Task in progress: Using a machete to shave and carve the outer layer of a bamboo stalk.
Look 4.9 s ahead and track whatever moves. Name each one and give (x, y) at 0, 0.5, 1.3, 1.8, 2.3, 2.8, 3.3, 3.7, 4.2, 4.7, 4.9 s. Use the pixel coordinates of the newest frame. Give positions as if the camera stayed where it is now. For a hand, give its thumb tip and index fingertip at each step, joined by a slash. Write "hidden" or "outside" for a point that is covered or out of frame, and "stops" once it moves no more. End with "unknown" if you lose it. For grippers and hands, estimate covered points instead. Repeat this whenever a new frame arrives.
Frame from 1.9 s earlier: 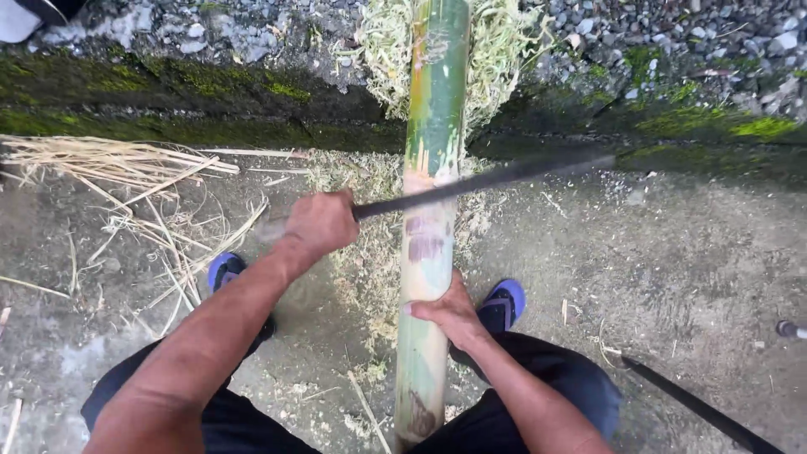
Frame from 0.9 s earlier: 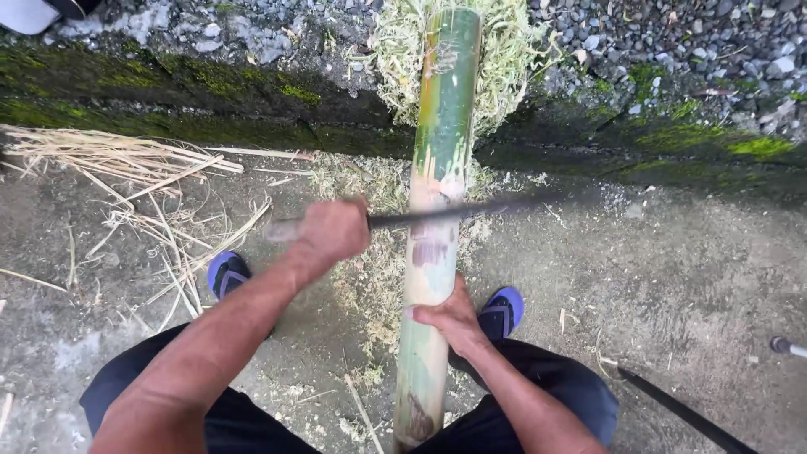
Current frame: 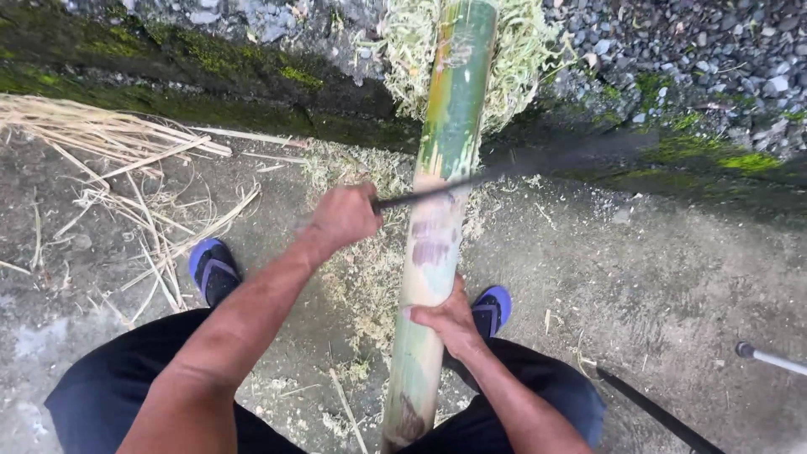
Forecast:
long dark machete: (464, 184) (471, 246) (418, 311) (431, 252) (435, 222) (466, 192) (469, 159) (470, 203) (461, 218) (461, 225) (449, 261)
partly shaved green bamboo stalk: (436, 214) (439, 219) (441, 241) stops
left hand: (365, 212)/(370, 203) (371, 245)/(372, 235) (342, 303)/(338, 305) (353, 250)/(352, 251) (362, 216)/(358, 217) (368, 200)/(369, 197) (373, 159)/(374, 156) (361, 216)/(361, 220) (361, 226)/(362, 229) (357, 233)/(362, 234) (357, 268)/(356, 271)
right hand: (409, 308)/(436, 266) (412, 312)/(433, 271) (555, 297)/(541, 303) (572, 242)/(554, 243) (586, 208)/(558, 213) (595, 179)/(569, 173) (615, 141)/(593, 131) (594, 182)/(568, 186) (590, 193)/(565, 186) (582, 200)/(563, 191) (549, 247)/(537, 235)

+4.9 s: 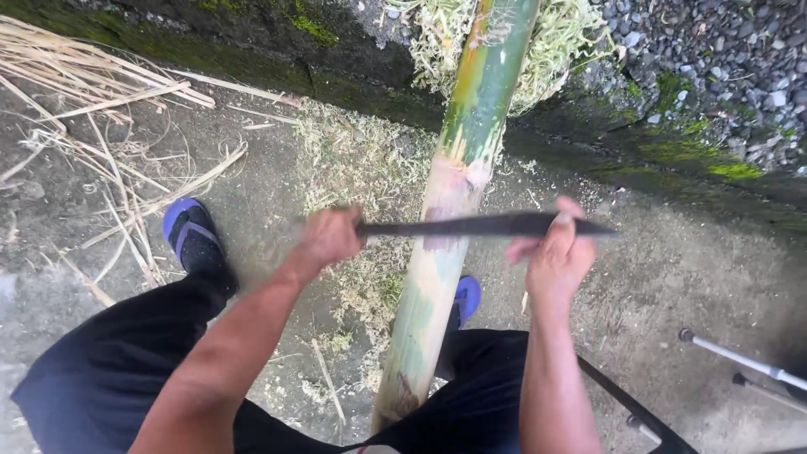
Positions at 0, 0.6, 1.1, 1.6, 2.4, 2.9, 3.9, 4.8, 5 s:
long dark machete: (459, 227) (471, 199) (469, 188) (484, 140) (468, 243) (461, 246) (452, 182) (426, 221) (443, 191)
left hand: (356, 232)/(354, 235) (362, 203)/(369, 192) (362, 200)/(366, 192) (373, 169)/(378, 163) (356, 230)/(363, 230) (357, 223)/(362, 218) (360, 184)/(359, 181) (348, 218)/(347, 213) (362, 186)/(354, 184)
right hand: (571, 213)/(554, 203) (593, 198)/(577, 178) (593, 173)/(574, 162) (610, 104)/(588, 100) (575, 240)/(571, 215) (591, 221)/(574, 212) (572, 176)/(556, 170) (546, 201)/(536, 193) (567, 183)/(555, 178)

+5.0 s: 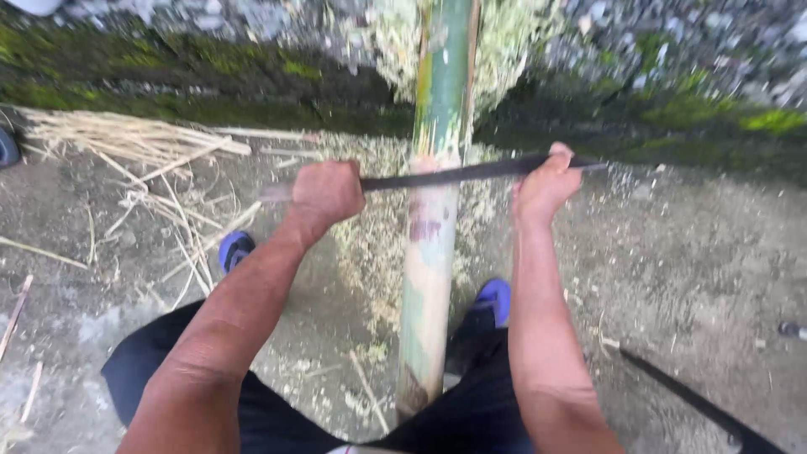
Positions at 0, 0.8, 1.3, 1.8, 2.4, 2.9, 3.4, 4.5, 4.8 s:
long dark machete: (432, 178) (409, 198) (416, 166) (413, 196) (414, 197) (412, 213) (399, 184) (413, 168) (412, 159)
left hand: (354, 184)/(350, 184) (333, 195)/(334, 195) (338, 184)/(335, 180) (335, 186)/(334, 186) (336, 200)/(335, 203) (328, 228)/(335, 228) (321, 191)/(321, 190) (332, 174)/(329, 175) (339, 165)/(330, 169)
right hand: (566, 149)/(553, 147) (546, 166)/(534, 177) (552, 156)/(535, 175) (548, 160)/(533, 165) (541, 167)/(526, 164) (542, 175)/(526, 182) (530, 162)/(519, 163) (546, 149)/(531, 150) (539, 137)/(527, 132)

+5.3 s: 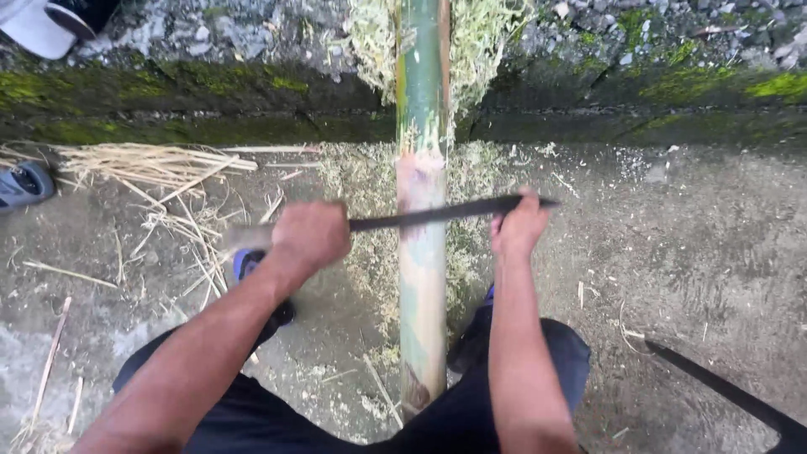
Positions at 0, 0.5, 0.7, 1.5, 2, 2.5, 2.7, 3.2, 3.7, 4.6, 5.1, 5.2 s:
long dark machete: (393, 221) (399, 218) (406, 203) (390, 194) (388, 220) (421, 170) (409, 200) (407, 186) (411, 253) (409, 185) (414, 238) (415, 159)
partly shaved green bamboo stalk: (422, 204) (422, 204) (422, 204) (417, 209) (416, 211) (413, 221) (411, 216) (412, 217) stops
left hand: (331, 226)/(333, 229) (331, 230)/(332, 232) (334, 219)/(329, 224) (335, 204)/(334, 205) (332, 218)/(332, 220) (348, 197)/(346, 192) (346, 222)/(349, 226) (318, 203)/(324, 206) (333, 245)/(346, 237) (325, 204)/(330, 202) (338, 225)/(345, 228) (337, 199)/(332, 205)
right hand: (525, 191)/(518, 193) (530, 177)/(518, 175) (528, 153)/(517, 159) (412, 323)/(421, 287) (407, 318)/(419, 289) (413, 330)/(420, 302) (410, 328)/(424, 292) (402, 300)/(402, 273) (400, 298)/(404, 275) (399, 299)/(418, 272) (400, 297)/(426, 270) (400, 298)/(425, 272)

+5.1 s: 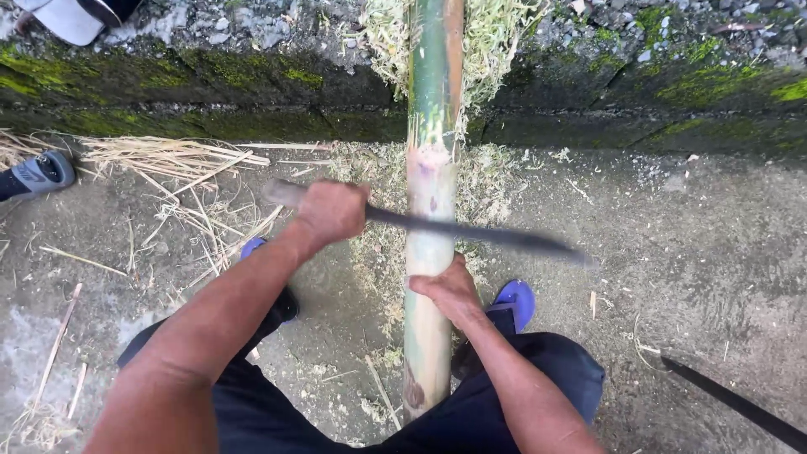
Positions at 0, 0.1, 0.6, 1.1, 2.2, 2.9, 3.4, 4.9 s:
long dark machete: (426, 224) (430, 144) (469, 225) (456, 180) (497, 258) (459, 226) (454, 209) (436, 246)
partly shaved green bamboo stalk: (431, 202) (431, 203) (435, 200) (433, 201) (452, 213) stops
left hand: (350, 209)/(357, 212) (350, 183)/(345, 189) (373, 212)/(374, 213) (374, 211)/(373, 216) (391, 266)/(388, 268) (372, 241)/(377, 242) (372, 231)/(374, 232) (364, 249)/(366, 252)
right hand: (410, 283)/(437, 258) (410, 285)/(437, 260) (413, 286)/(422, 262) (412, 285)/(418, 266) (449, 281)/(478, 246) (536, 197)/(528, 215) (524, 172)/(512, 193) (555, 215)/(547, 229)

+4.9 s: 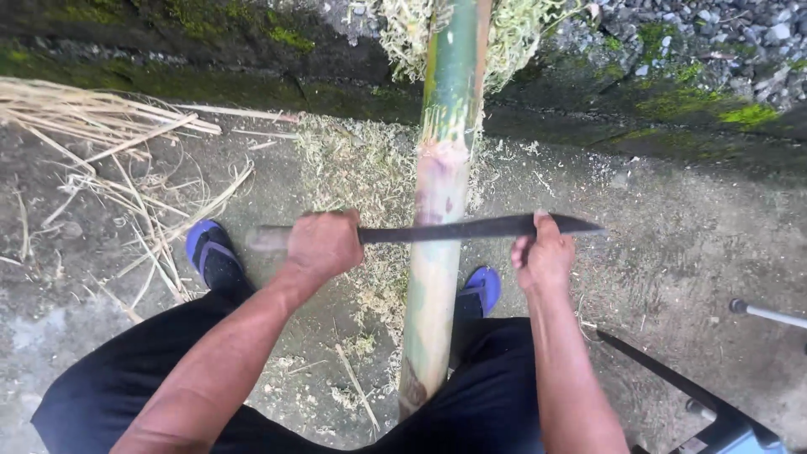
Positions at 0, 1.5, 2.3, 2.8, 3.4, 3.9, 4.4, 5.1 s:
long dark machete: (425, 233) (418, 231) (441, 180) (422, 288) (434, 164) (426, 284) (440, 182) (430, 237)
left hand: (346, 233)/(347, 236) (344, 239)/(344, 239) (358, 196)/(358, 196) (354, 281)/(345, 288) (352, 171)/(354, 171) (349, 278)/(351, 281) (349, 196)/(360, 191) (354, 244)/(354, 243)
right hand: (542, 210)/(533, 223) (534, 205)/(524, 213) (526, 186)/(546, 177) (533, 289)/(522, 263) (539, 153)/(534, 151) (538, 290)/(524, 266) (542, 164)/(539, 171) (514, 230)/(529, 230)

